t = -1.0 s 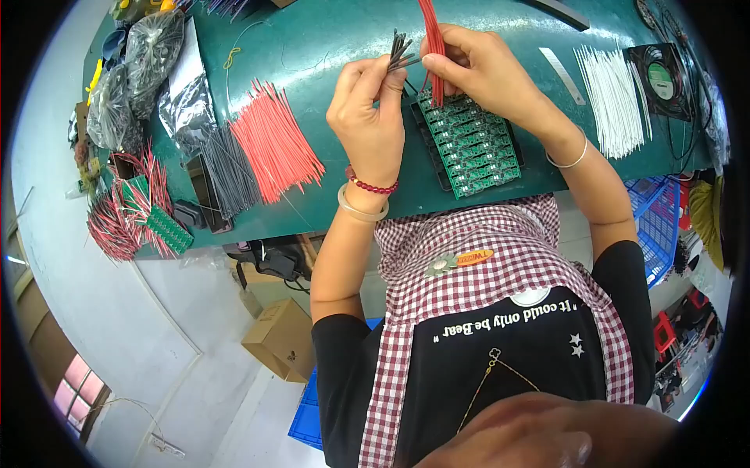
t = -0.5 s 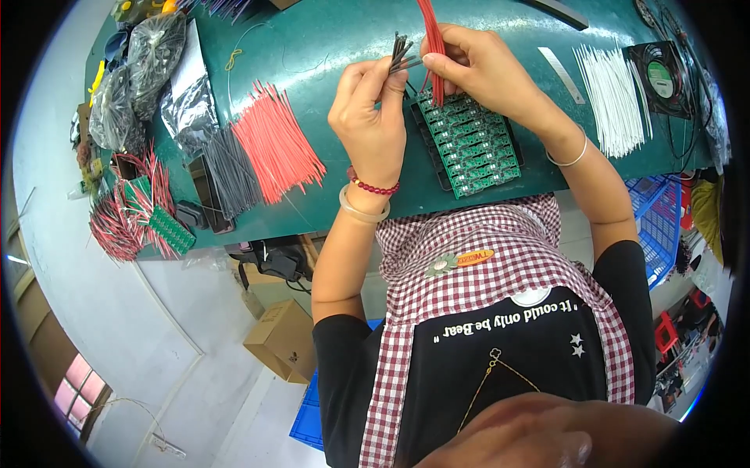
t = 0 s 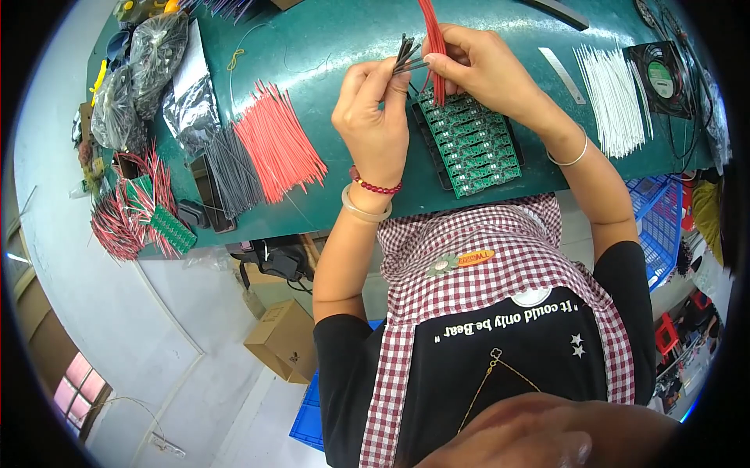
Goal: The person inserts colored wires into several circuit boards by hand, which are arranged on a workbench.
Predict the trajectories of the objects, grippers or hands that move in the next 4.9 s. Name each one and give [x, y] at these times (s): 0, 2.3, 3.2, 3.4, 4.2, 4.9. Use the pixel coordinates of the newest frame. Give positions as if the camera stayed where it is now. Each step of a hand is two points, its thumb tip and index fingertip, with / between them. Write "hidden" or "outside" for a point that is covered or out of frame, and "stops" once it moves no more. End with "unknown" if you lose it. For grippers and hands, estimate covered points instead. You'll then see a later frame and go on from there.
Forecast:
bunch of black wires: [400, 63] [393, 72] [394, 68] [390, 80] stops
bunch of red wires: [436, 49] [445, 57] [433, 62] [450, 61] [439, 64] [440, 74]
left hand: [406, 71]/[397, 59] [401, 85]/[399, 75] [397, 83]/[394, 72] [400, 92]/[398, 83] [409, 95]/[410, 86] [407, 94]/[406, 78]
right hand: [424, 58]/[431, 56] [432, 66]/[434, 64] [424, 73]/[433, 69] [437, 70]/[447, 68] [430, 76]/[433, 68] [434, 87]/[431, 77]

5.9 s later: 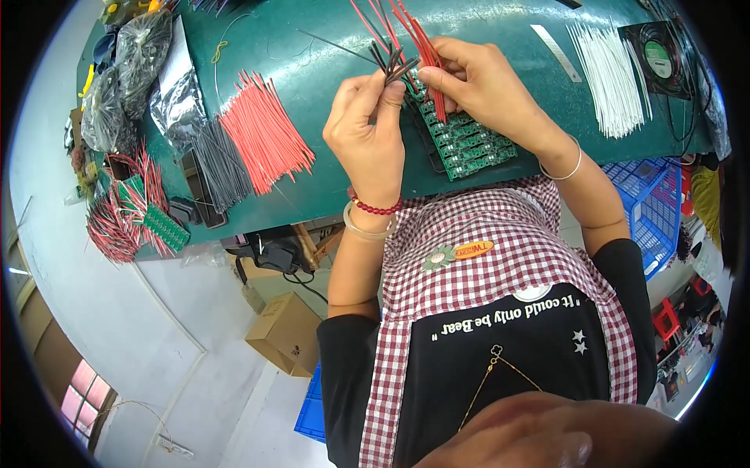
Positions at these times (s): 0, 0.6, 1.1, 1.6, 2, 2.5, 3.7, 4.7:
bunch of black wires: [390, 74] [398, 75] [394, 70] [367, 87] [372, 91] [375, 96] [402, 93] [388, 99]
bunch of red wires: [430, 58] [428, 62] [432, 70] [421, 68] [417, 70] [419, 72] [453, 73] [468, 81]
left hand: [400, 82]/[388, 67] [406, 84]/[395, 67] [400, 85]/[390, 72] [380, 100]/[374, 86] [383, 103]/[376, 89] [385, 105]/[379, 91] [405, 98]/[396, 85] [407, 113]/[402, 103]
right hand: [421, 72]/[418, 62] [420, 75]/[426, 72] [427, 83]/[424, 75] [414, 79]/[431, 82] [412, 75]/[431, 80] [412, 76]/[431, 81] [441, 80]/[437, 77] [457, 93]/[450, 91]

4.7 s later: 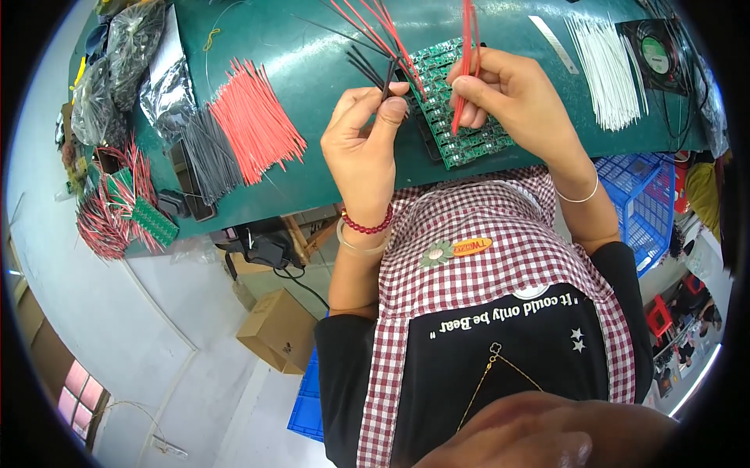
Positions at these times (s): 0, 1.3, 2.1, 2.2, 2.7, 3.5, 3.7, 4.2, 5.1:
bunch of black wires: [383, 85] [412, 92] [392, 88] [385, 91] [400, 93] [410, 101] stops
bunch of red wires: [465, 68] [454, 70] [474, 75] [477, 76] [471, 81] [464, 88] stops
left hand: [403, 99]/[398, 89] [411, 95]/[401, 80] [398, 98]/[389, 88] [393, 100]/[386, 91] [413, 101]/[405, 91] [419, 105]/[410, 97] [418, 106]/[408, 100] [420, 105]/[411, 99] [417, 102]/[409, 92]
right hand: [455, 79]/[447, 78] [444, 82]/[438, 75] [454, 88]/[462, 90] [454, 91]/[463, 93] [451, 94]/[454, 89] [447, 101]/[457, 98] stops

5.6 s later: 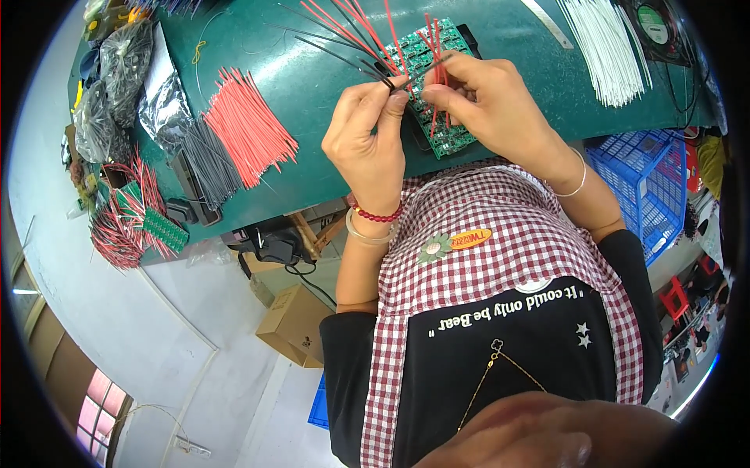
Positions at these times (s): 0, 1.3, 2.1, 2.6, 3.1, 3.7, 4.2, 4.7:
bunch of black wires: [394, 87] [361, 91] [412, 98] [419, 98] [423, 99] [423, 100] [413, 97] [363, 123]
bunch of red wires: [441, 76] [469, 77] [451, 79] [443, 78] [447, 79] [447, 79] [441, 78] [491, 84]
left hand: [402, 92]/[393, 81] [370, 94]/[365, 87] [402, 106]/[393, 95] [405, 107]/[398, 95] [408, 106]/[402, 95] [409, 108]/[401, 97] [411, 105]/[401, 94] [375, 135]/[373, 119]
right hand: [426, 93]/[432, 82] [447, 91]/[455, 96] [434, 95]/[444, 96] [425, 102]/[435, 100] [428, 100]/[435, 98] [429, 101]/[436, 98] [424, 99]/[427, 92] [471, 105]/[457, 104]

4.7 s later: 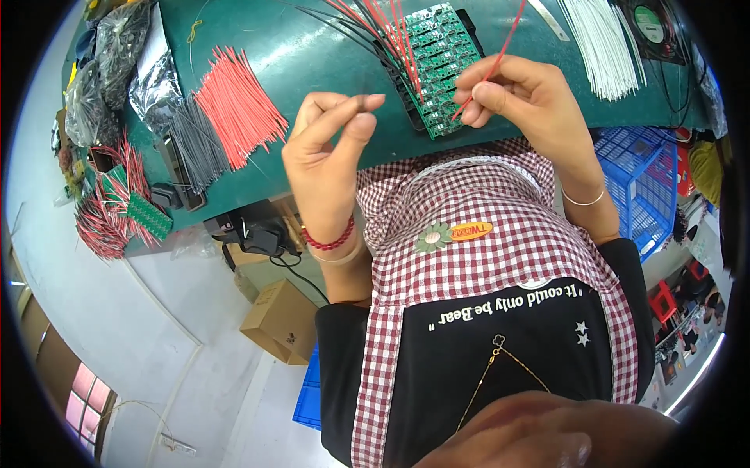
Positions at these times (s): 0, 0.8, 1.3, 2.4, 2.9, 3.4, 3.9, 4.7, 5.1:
bunch of black wires: [362, 101] [391, 107] [394, 106] hidden [463, 148] [472, 136] [380, 96] [383, 134] [390, 138]
bunch of red wires: [493, 68] [468, 82] [464, 81] hidden hidden hidden hidden hidden hidden
single red wire: hidden hidden hidden hidden hidden [444, 110] [484, 87] [480, 97] [474, 100]
left hand: [373, 113]/[373, 96] [403, 109]/[398, 97] [406, 108]/[400, 98] [261, 93]/[253, 106] [434, 165]/[418, 156] [450, 158]/[449, 149] [393, 93]/[396, 89] [418, 115]/[407, 111] [420, 115]/[410, 111]
right hand: [473, 87]/[459, 87] [444, 94]/[436, 88] [440, 99]/[434, 91] [434, 103]/[444, 97] [428, 136]/[423, 124] [476, 142]/[474, 137] [459, 107]/[453, 96] [455, 112]/[454, 101] [451, 115]/[451, 107]

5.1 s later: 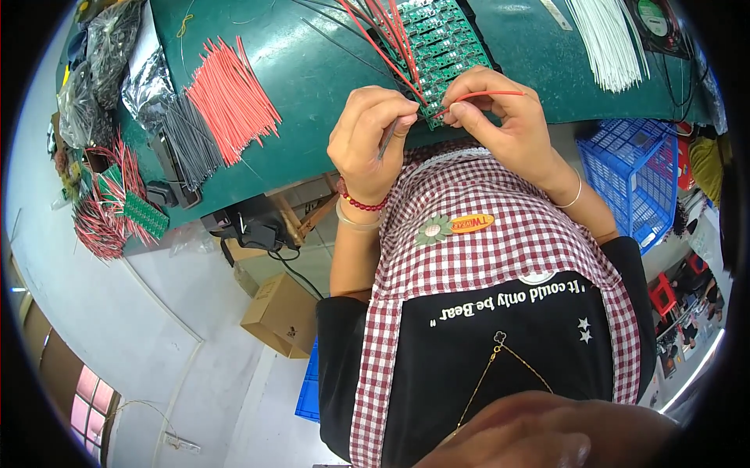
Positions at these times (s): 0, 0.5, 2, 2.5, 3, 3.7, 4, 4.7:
single red wire: [478, 94] [480, 89] hidden [423, 56] [389, 32] stops
bunch of red wires: hidden hidden hidden hidden hidden [201, 71] [185, 88] [250, 109]
bunch of white wires: hidden hidden hidden hidden hidden hidden [606, 14] [563, 23]

